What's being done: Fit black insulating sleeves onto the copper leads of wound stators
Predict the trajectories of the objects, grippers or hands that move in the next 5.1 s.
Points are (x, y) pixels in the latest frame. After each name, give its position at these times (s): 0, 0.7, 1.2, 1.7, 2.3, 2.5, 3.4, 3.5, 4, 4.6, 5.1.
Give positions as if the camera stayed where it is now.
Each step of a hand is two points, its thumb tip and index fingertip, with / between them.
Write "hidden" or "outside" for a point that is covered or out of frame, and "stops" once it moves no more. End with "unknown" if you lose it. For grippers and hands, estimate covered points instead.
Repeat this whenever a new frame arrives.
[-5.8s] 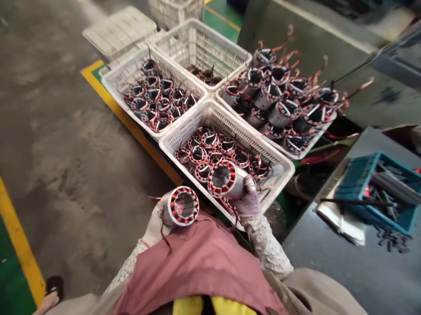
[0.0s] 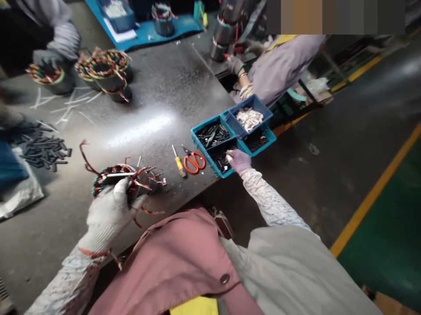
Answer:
dark wound stator with copper leads: (115, 184) (119, 188) (107, 193) (69, 211) (119, 186) (114, 190) (116, 189) (115, 189) (117, 188) (116, 189) (114, 191)
black insulating sleeve: hidden hidden (167, 180) (156, 178) (186, 160) hidden hidden hidden hidden hidden hidden
left hand: (142, 191)/(128, 177) (144, 204)/(131, 196) (148, 200)/(138, 190) (151, 200)/(142, 189) (142, 199)/(130, 195) (139, 202)/(126, 198) (148, 200)/(135, 190) (149, 201)/(135, 190) (147, 202)/(135, 191) (140, 206)/(126, 199) (141, 209)/(127, 199)
right hand: (228, 156)/(227, 152) (214, 155)/(215, 157) (162, 182)/(166, 180) (154, 180)/(157, 177) (188, 164)/(185, 159) (222, 157)/(219, 155) (158, 178)/(166, 179) (157, 176)/(164, 178) (162, 178)/(162, 177) (172, 183)/(173, 184) (164, 185)/(165, 185)

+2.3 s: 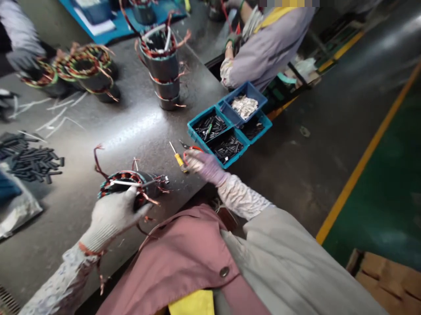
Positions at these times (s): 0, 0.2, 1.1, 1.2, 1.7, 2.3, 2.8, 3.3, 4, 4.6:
left hand: (148, 200)/(135, 197) (145, 204)/(131, 202) (154, 201)/(139, 193) (155, 201)/(139, 193) (154, 203)/(139, 193) (147, 208)/(131, 202) (148, 210)/(132, 202) stops
right hand: (189, 160)/(185, 155) (221, 148)/(217, 147) (160, 177)/(169, 178) (159, 175)/(167, 177) (164, 177)/(164, 176) (174, 181)/(176, 181) (167, 184)/(167, 184) (164, 182)/(168, 182) (166, 183)/(164, 185) (161, 186)/(160, 188)

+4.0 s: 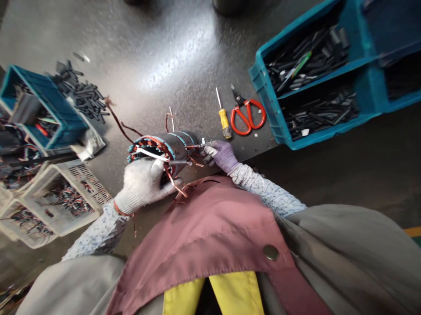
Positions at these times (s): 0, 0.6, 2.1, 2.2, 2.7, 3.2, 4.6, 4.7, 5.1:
dark wound stator with copper leads: (150, 157) (150, 157) (155, 153) (155, 153) (155, 154) (155, 155) (151, 150) (151, 151) (158, 148)
black insulating sleeve: (179, 162) (179, 162) (198, 148) (197, 148) (199, 149) (198, 148) hidden hidden hidden
left hand: (179, 178)/(164, 165) (179, 178)/(165, 165) (180, 174)/(167, 157) (180, 174)/(167, 159) (180, 174)/(169, 163) (179, 175)/(169, 165) (178, 168)/(162, 157) (180, 167)/(164, 155) (184, 167)/(171, 155)
right hand: (201, 146)/(198, 148) (195, 147)/(193, 148) (199, 142)/(197, 143) (198, 143)/(195, 142) (201, 150)/(197, 142) (201, 148)/(195, 141) (312, 102)/(313, 101) unknown

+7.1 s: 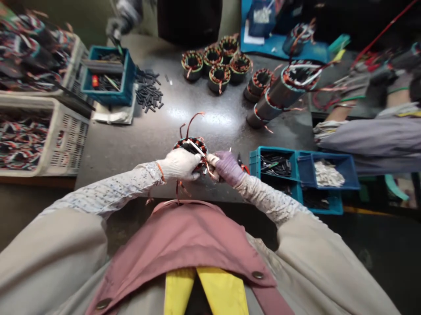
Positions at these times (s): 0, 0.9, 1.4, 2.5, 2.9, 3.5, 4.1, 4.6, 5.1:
dark wound stator with copper leads: (191, 152) (191, 155) (189, 155) (139, 144) stops
dark wound stator with copper leads: hidden hidden hidden (193, 161) (192, 159) (191, 159) (189, 160) (186, 157) (164, 127)
left hand: (198, 175)/(197, 163) (191, 135)/(191, 138) (197, 177)/(198, 171) (186, 173)/(195, 160) (192, 173)/(189, 174) (188, 150)/(190, 150) (202, 173)/(197, 176) (192, 177)/(191, 171) (174, 140)/(174, 139)
right hand: (203, 155)/(212, 167) (200, 170)/(198, 162) unknown

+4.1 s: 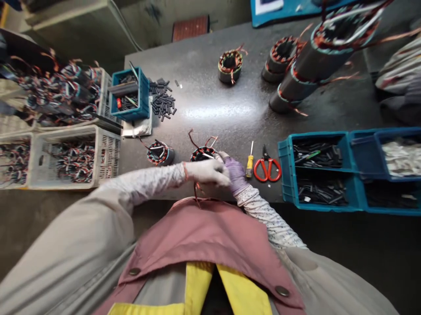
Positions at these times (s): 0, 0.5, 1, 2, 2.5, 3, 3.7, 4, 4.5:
dark wound stator with copper leads: (205, 162) (202, 160) (178, 132) (176, 140) stops
dark wound stator with copper leads: hidden hidden (202, 163) (204, 163) (209, 165) (209, 164) (196, 165) (181, 158) (195, 166)
left hand: (220, 175)/(216, 178) (212, 179)/(210, 172) (189, 143)/(190, 142) (195, 159)/(195, 152) (206, 163)/(201, 165) (206, 174)/(203, 174) (196, 164)/(199, 160) (193, 165)/(192, 168) (261, 192)/(255, 196)
right hand: (214, 166)/(214, 156) (197, 132)/(195, 136) (206, 159)/(205, 154) (211, 155)/(207, 155) (207, 175)/(207, 166) (207, 174)/(206, 167) (191, 146)/(190, 151) (196, 159)/(197, 151) (258, 189)/(258, 191)

